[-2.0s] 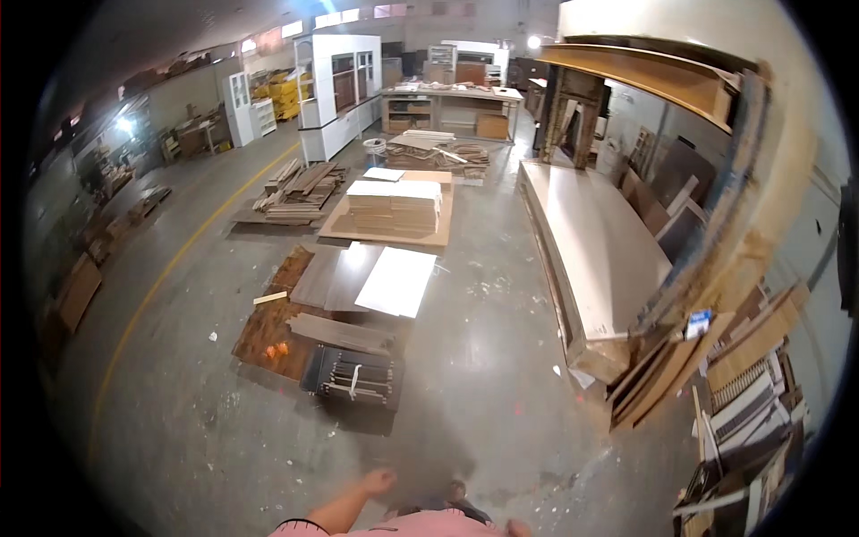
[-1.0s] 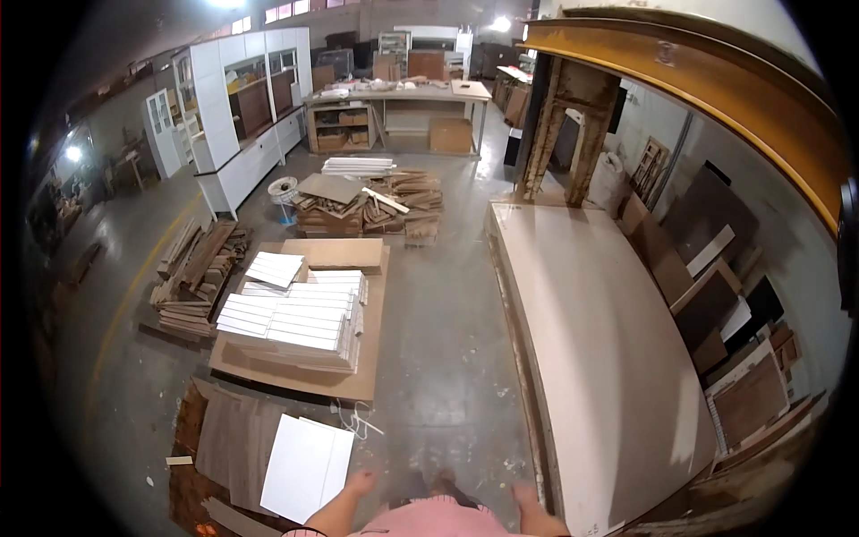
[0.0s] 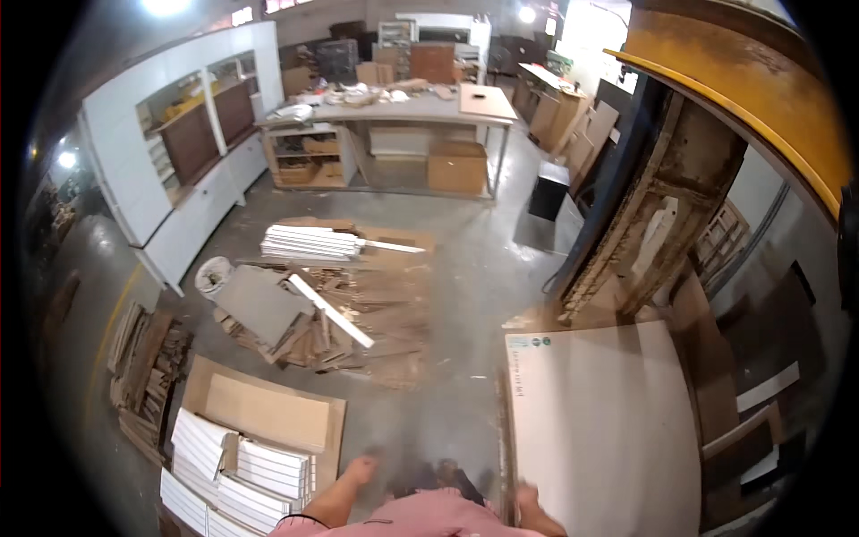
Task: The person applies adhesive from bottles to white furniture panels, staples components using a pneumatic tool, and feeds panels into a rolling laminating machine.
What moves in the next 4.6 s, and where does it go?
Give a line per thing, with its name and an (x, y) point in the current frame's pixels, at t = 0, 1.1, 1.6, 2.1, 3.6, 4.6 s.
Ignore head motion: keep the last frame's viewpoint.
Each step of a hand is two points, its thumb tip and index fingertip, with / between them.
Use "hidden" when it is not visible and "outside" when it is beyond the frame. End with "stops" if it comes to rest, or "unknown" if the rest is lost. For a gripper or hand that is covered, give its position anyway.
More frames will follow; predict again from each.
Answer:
left hand: (376, 462)/(375, 465) (464, 193)/(461, 199) (514, 128)/(513, 131) (535, 117)/(534, 120) (510, 104)/(509, 107) (488, 83)/(488, 85)
right hand: (507, 486)/(511, 488) (539, 213)/(536, 216) (547, 189)/(547, 192) (565, 152)/(563, 154) (540, 106)/(540, 107) (508, 80)/(508, 82)

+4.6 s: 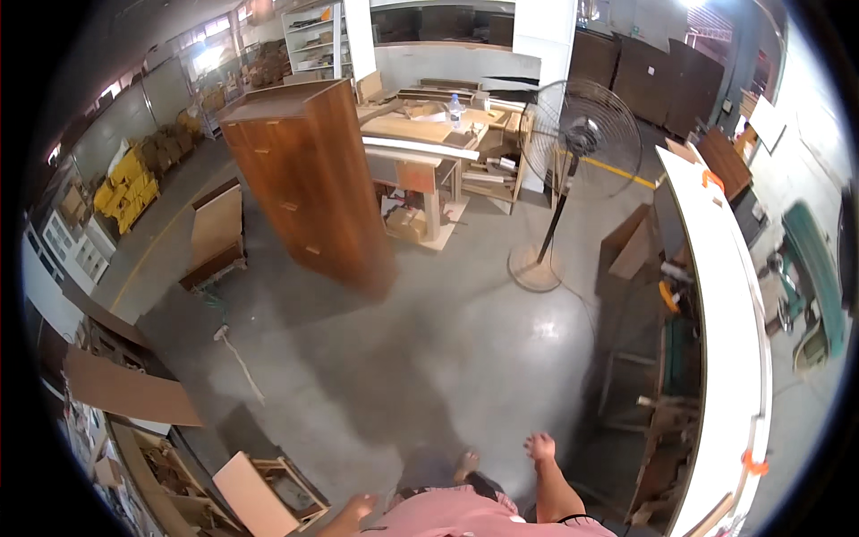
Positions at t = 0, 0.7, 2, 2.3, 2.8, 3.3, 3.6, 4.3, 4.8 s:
small white glue bottle with yellow label: hidden hidden (486, 93) (486, 93) (487, 96) (484, 74) (477, 64) (432, 76) (410, 128)
small white glue bottle: hidden hidden (488, 95) (488, 95) (490, 97) (486, 78) (480, 69) (436, 80) (413, 125)
left hand: (378, 489)/(379, 492) (402, 240)/(402, 246) (417, 216)/(415, 221) (411, 208)/(410, 217) (416, 210)/(414, 219) (413, 206)/(411, 212) (413, 209)/(411, 215) (415, 169)/(413, 169) (417, 152)/(410, 156)
right hand: (536, 434)/(534, 436) (513, 281)/(512, 286) (491, 110)/(494, 110) (486, 111)/(489, 107) (486, 110)/(488, 110) (487, 93)/(486, 92) (480, 84)/(479, 83) (437, 100)/(433, 100) (417, 146)/(409, 147)

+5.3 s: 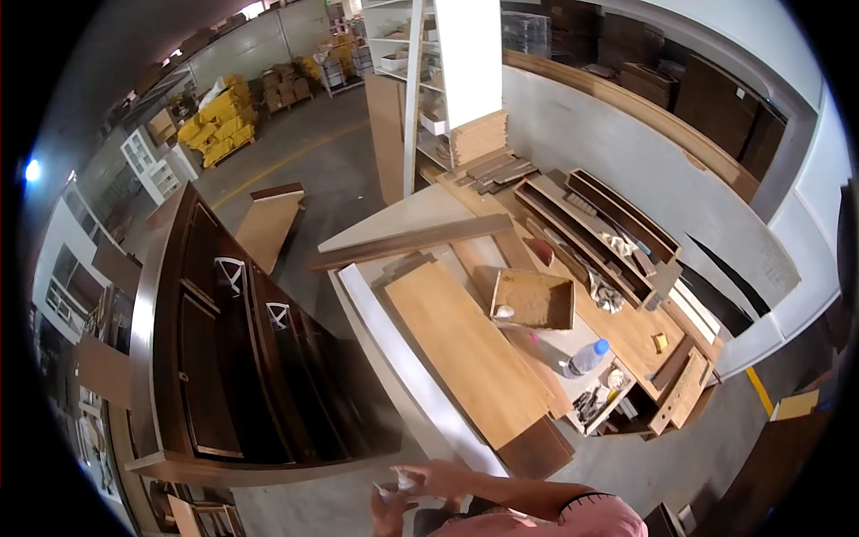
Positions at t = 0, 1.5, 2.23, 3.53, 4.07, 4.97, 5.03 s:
small white glue bottle with yellow label: (385, 493) outside outside hidden hidden hidden hidden
small white glue bottle: (407, 479) outside outside hidden hidden hidden hidden
left hand: (397, 491)/(396, 481) outside outside unknown
right hand: (405, 492)/(395, 465) outside/(374, 521) outside unknown

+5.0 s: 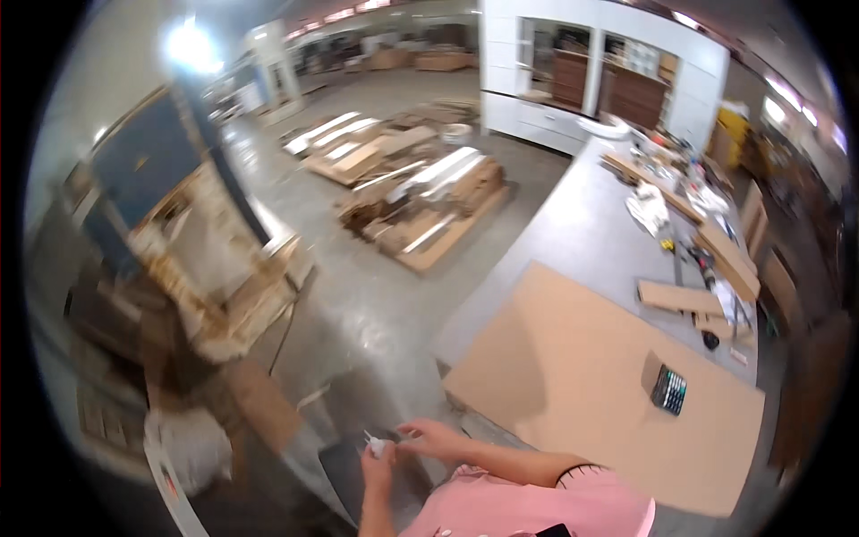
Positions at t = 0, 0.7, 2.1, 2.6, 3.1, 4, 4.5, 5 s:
small white glue bottle with yellow label: (373, 447) (303, 214) (266, 121) (245, 127) (237, 131) (228, 135) (228, 134) (226, 125)
small white glue bottle: (378, 444) (347, 195) (280, 122) (248, 128) (239, 131) (229, 135) (229, 133) (227, 124)
left hand: (390, 444)/(387, 442) (299, 209)/(309, 211) (265, 120)/(268, 121) (247, 125)/(247, 126) (242, 127)/(242, 128) (230, 134)/(228, 136) (230, 132)/(229, 134) (228, 124)/(226, 125)
right hand: (403, 444)/(400, 430) (343, 197)/(345, 198) (281, 120)/(282, 121) (249, 127)/(250, 128) (249, 120)/(250, 121) (260, 125)/(261, 126) (247, 117)/(248, 118) (250, 117)/(250, 118)

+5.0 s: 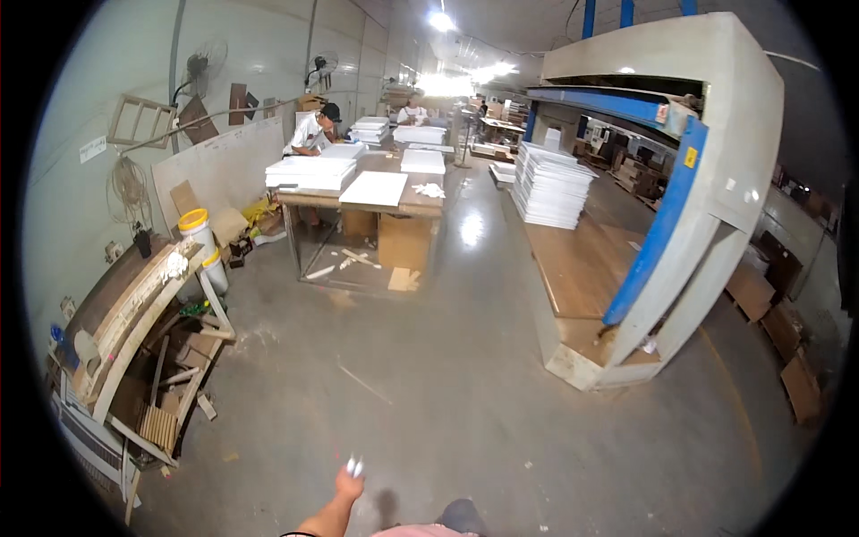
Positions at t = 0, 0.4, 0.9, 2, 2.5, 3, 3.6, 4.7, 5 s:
small white glue bottle with yellow label: (350, 466) (410, 354) (454, 233) (486, 160) (477, 142) (461, 133) (421, 135) (405, 139) (405, 139)
small white glue bottle: (358, 469) (416, 355) (459, 232) (490, 160) (479, 142) (464, 132) (422, 135) (402, 139) (402, 139)
left hand: (363, 476)/(352, 469) (420, 365)/(414, 364) (461, 245)/(459, 246) (490, 167)/(490, 169) (479, 148)/(477, 150) (445, 147)/(442, 145) stops
right hand: outside (526, 414)/(525, 420) (510, 312)/(510, 316) (489, 170)/(487, 172) (479, 151)/(476, 151) (463, 140)/(460, 141) (422, 142)/(421, 143) (405, 145)/(403, 143) (420, 141)/(416, 141)

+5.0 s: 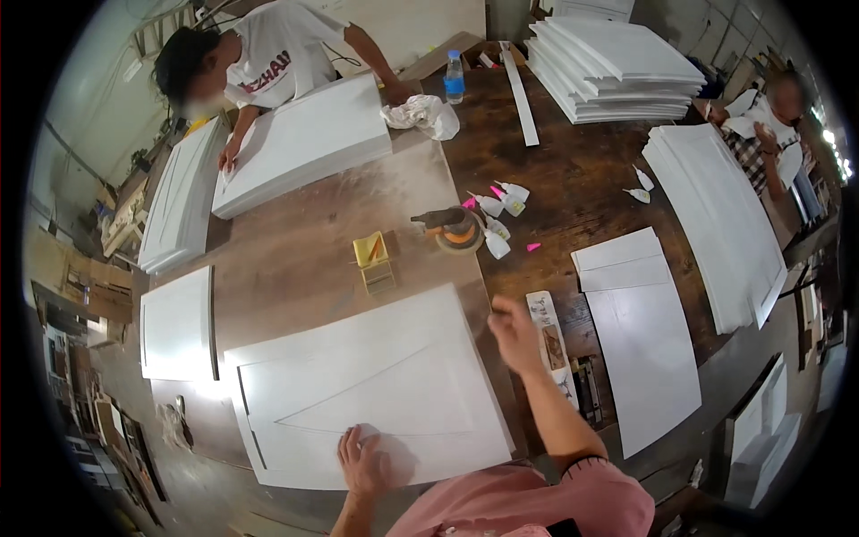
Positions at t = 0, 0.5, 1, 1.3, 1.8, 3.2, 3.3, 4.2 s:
white cabinet door panel with V groove: (369, 393) (369, 393) (361, 391) (363, 401) (326, 345) (375, 396) stops
narrow white panel: (644, 360) (644, 360) (644, 360) (644, 360) (644, 360) (645, 349) (642, 347) (552, 381)
left hand: (385, 456)/(377, 438) (312, 446)/(290, 428) (284, 474)/(261, 464) (267, 485)/(254, 471) (168, 392)/(177, 361) (436, 455)/(422, 433) (435, 453)/(421, 432) (509, 452)/(503, 428)
right hand: (492, 322)/(497, 302) (476, 406)/(494, 377) (503, 406)/(521, 379) (529, 419)/(540, 389) (543, 380)/(551, 357) (605, 308)/(611, 289) (608, 289)/(610, 268) (569, 372)/(571, 333)

